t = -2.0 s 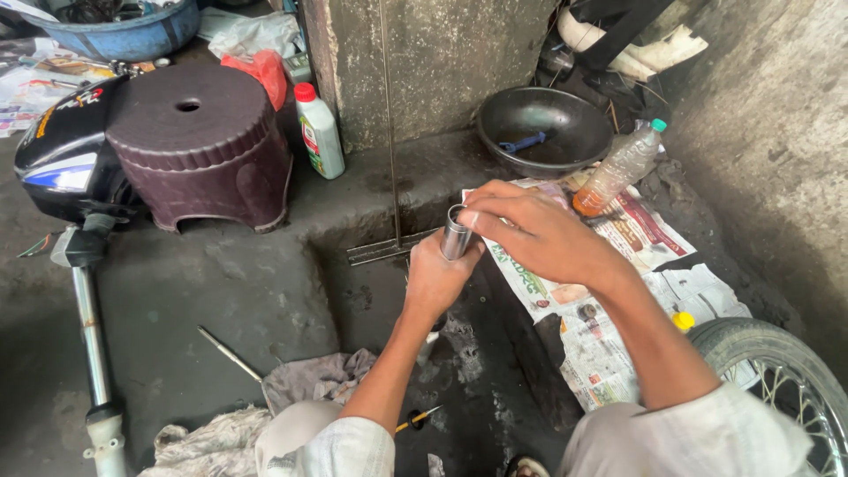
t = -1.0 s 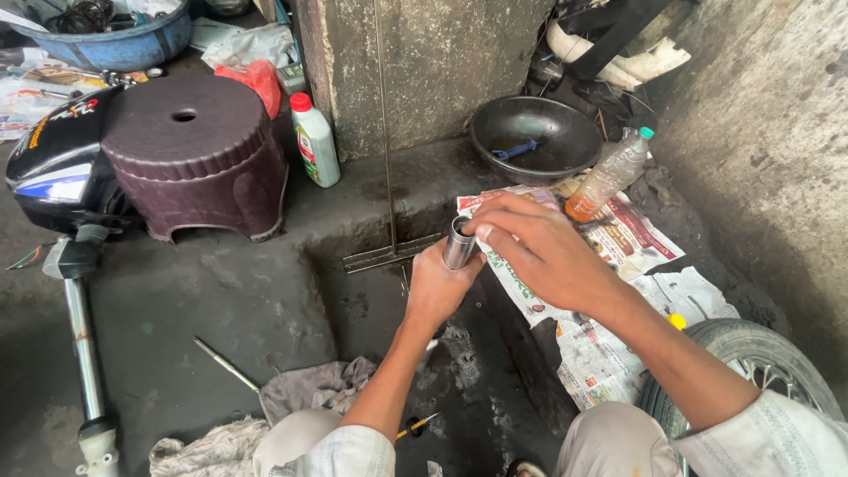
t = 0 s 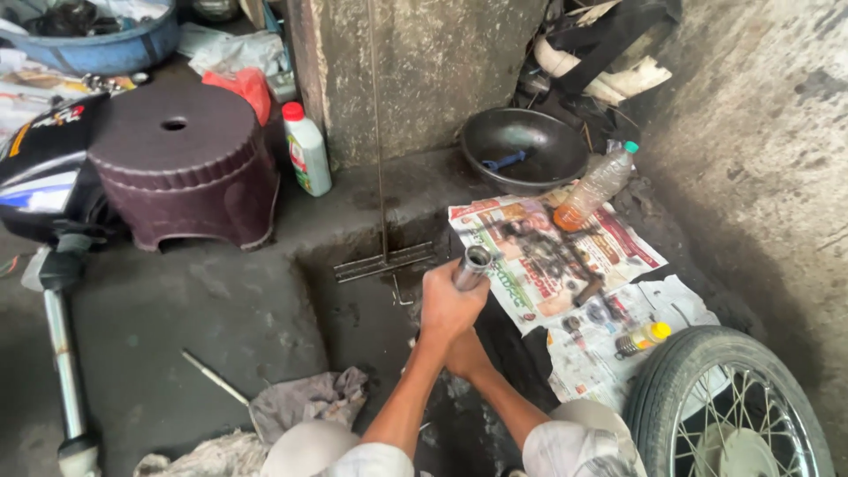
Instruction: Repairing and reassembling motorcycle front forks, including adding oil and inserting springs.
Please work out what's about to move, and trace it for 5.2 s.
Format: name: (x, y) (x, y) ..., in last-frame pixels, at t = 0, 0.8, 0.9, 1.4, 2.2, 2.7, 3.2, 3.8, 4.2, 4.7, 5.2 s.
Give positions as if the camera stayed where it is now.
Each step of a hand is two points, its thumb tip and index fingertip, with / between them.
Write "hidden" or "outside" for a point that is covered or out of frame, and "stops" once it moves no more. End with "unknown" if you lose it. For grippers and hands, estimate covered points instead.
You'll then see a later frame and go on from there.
chrome motorcycle fork leg: (462, 284) (469, 250) (474, 251) (460, 246) (430, 240) (418, 237) (421, 239) (420, 240) (420, 245) (431, 252) (443, 255)
rusty metal spacer tube: (587, 290) (587, 290) (587, 290) (587, 290) (591, 285) (592, 284) (586, 269) (575, 238) (605, 233) (566, 232) (581, 241)
left hand: (485, 274)/(476, 269) (494, 240)/(483, 237) (499, 237)/(487, 232) (495, 228)/(482, 234) (464, 219)/(449, 244) (452, 218)/(440, 236) (455, 220)/(442, 240) (452, 220)/(441, 248) (450, 221)/(436, 254) (461, 231)/(446, 251) (475, 234)/(459, 249)
right hand: (424, 335)/(428, 318) (419, 352)/(425, 331) (418, 352)/(424, 330) (419, 344)/(422, 331) (574, 286)/(576, 280) (576, 300)/(601, 300) (574, 299)/(566, 280) (568, 274)/(568, 260) (590, 288)/(603, 269) (556, 255)/(541, 235) (541, 236)/(544, 198)

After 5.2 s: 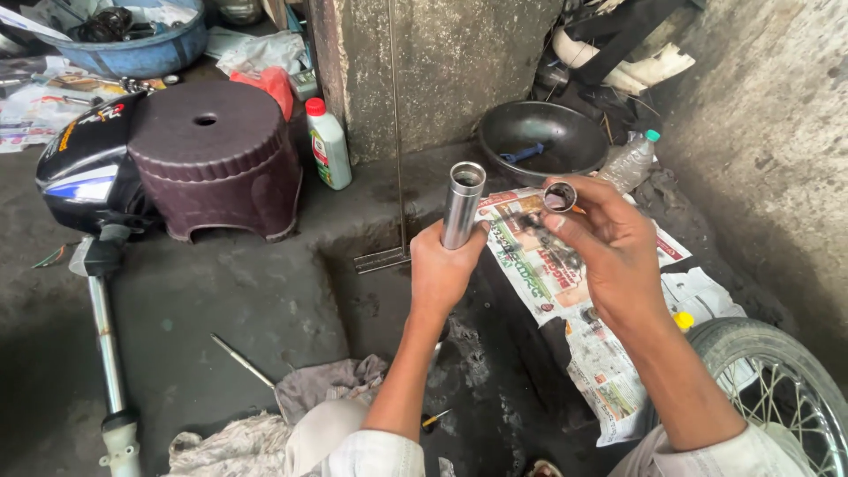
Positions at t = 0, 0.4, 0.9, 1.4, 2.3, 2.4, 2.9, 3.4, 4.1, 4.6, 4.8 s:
rusty metal spacer tube: (560, 200) (575, 100) (506, 132) (487, 126) hidden hidden hidden hidden hidden hidden hidden
small metal fork cap bolt: (588, 320) (588, 320) (588, 320) (588, 320) (588, 320) (588, 320) (588, 320) (595, 330) (600, 245) (553, 200) (514, 143)
left hand: (484, 225)/(468, 240) (491, 228)/(476, 237) (493, 227)/(481, 236) (490, 222)/(475, 237) (487, 218)/(475, 224) (487, 219)/(471, 233) (476, 218)/(463, 244) (483, 211)/(471, 240) (479, 217)/(463, 246) (493, 225)/(475, 240) (494, 226)/(477, 240)
right hand: (550, 225)/(554, 186) (548, 140)/(540, 110) (495, 178)/(496, 136) (479, 176)/(482, 139) (495, 195)/(491, 155) (570, 180)/(561, 149) (662, 341)/(648, 330) (591, 339)/(590, 318) (609, 258)/(595, 228) (564, 188)/(539, 172) (515, 161)/(508, 118)

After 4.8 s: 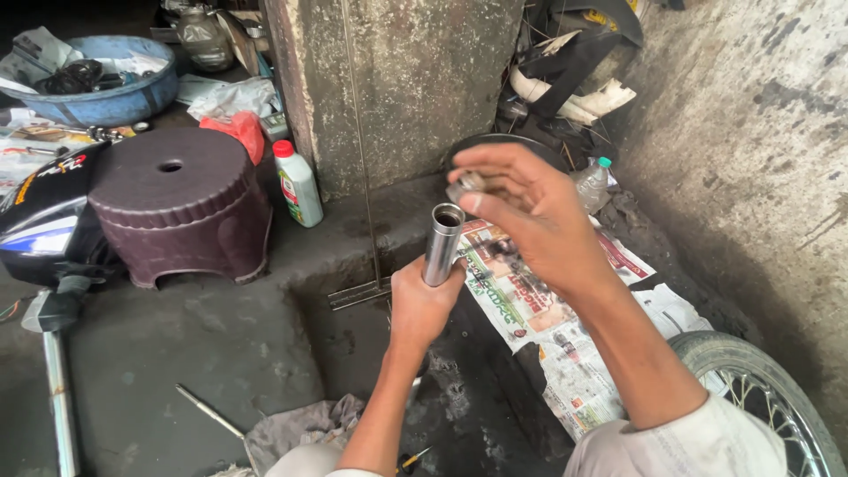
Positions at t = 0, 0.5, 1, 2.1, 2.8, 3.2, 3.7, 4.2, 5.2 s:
chrome motorcycle fork leg: (433, 281) (434, 280) (425, 278) (427, 277) (422, 282) (417, 289) (421, 263) (431, 265) (437, 265)
small metal fork cap bolt: (468, 187) (443, 213) (434, 205) (433, 205) (433, 197) hidden hidden hidden hidden
left hand: (460, 262)/(446, 276) (461, 261)/(447, 275) (451, 257)/(443, 270) (453, 258)/(444, 270) (420, 153)/(423, 127) (475, 143)/(455, 140) (468, 172)/(459, 184) (484, 179)/(488, 175) (479, 177)/(467, 173)
right hand: (468, 205)/(459, 165) (451, 226)/(423, 196) (433, 219)/(432, 205) (432, 207)/(423, 195) (417, 201)/(433, 193) (409, 231)/(449, 197) (388, 248)/(400, 249) (405, 241)/(416, 234) (408, 240)/(419, 240)

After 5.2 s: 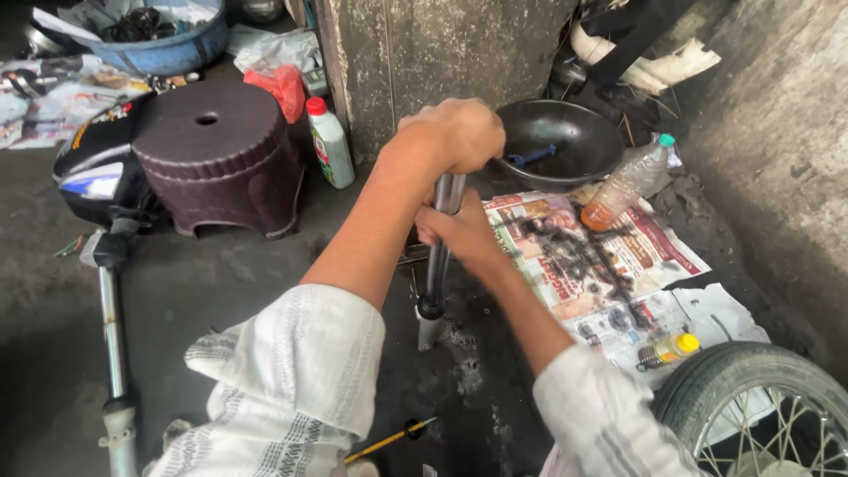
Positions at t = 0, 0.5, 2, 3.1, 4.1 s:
chrome motorcycle fork leg: (441, 238) (444, 232) (434, 234) (418, 236) (422, 230)
small metal fork cap bolt: hidden hidden (456, 148) (436, 146) (451, 121)
left hand: (495, 143)/(484, 139) (491, 122)/(482, 116) (443, 81)/(490, 131) (453, 153)/(449, 144) (468, 129)/(452, 112)
right hand: (412, 209)/(425, 210) (421, 188)/(431, 199) (412, 192)/(420, 209) (396, 207)/(405, 199) (408, 172)/(421, 153)

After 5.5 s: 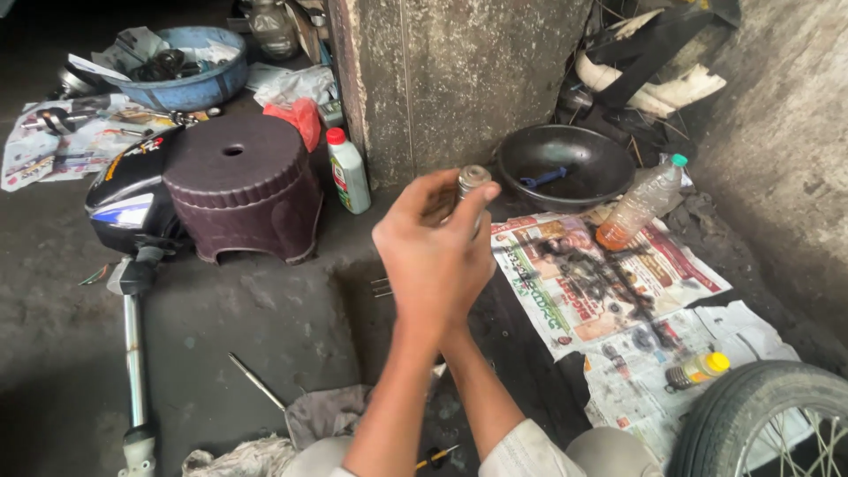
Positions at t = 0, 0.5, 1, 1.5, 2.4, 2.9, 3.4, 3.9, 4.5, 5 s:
chrome motorcycle fork leg: (464, 252) (459, 258) (447, 246) (446, 247) (445, 242) (437, 247) (427, 241) (431, 250) stops
small metal fork cap bolt: (474, 178) (485, 178) (456, 178) (460, 179) (452, 173) (440, 179) (430, 180) stops
left hand: (494, 204)/(498, 181) (456, 202)/(455, 200) (477, 216)/(458, 208) (479, 226)/(467, 230) (469, 224)/(449, 215) (460, 226)/(437, 201) (450, 227)/(431, 219) (453, 230)/(437, 217) (456, 226)/(430, 226) (453, 226)/(429, 226)
right hand: (425, 222)/(447, 206) (438, 217)/(447, 214) (505, 235)/(500, 197) (462, 189)/(424, 178) (448, 190)/(424, 175) (448, 176)/(414, 166) (436, 184)/(438, 164) (419, 187)/(436, 166) (412, 196)/(404, 178) (431, 190)/(398, 172)

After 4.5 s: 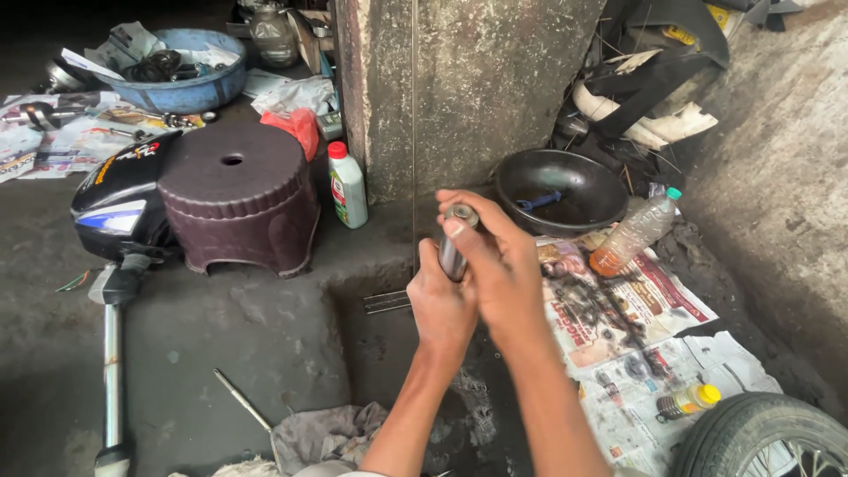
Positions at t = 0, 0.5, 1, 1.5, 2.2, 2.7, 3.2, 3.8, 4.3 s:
chrome motorcycle fork leg: (450, 274) (451, 280) (442, 284) (451, 277) (450, 280) (443, 281) (438, 281) (443, 290) (443, 279)
small metal fork cap bolt: (460, 215) (459, 219) (450, 219) (458, 216) (458, 221) (448, 221) (439, 220) (451, 228) (445, 223)
right hand: (440, 232)/(429, 211) (461, 228)/(425, 206) (446, 219)/(457, 204) (435, 229)/(431, 209) (447, 237)/(434, 218) (453, 232)/(418, 212) (433, 228)/(456, 209) (456, 243)/(423, 242) (428, 227)/(439, 220)

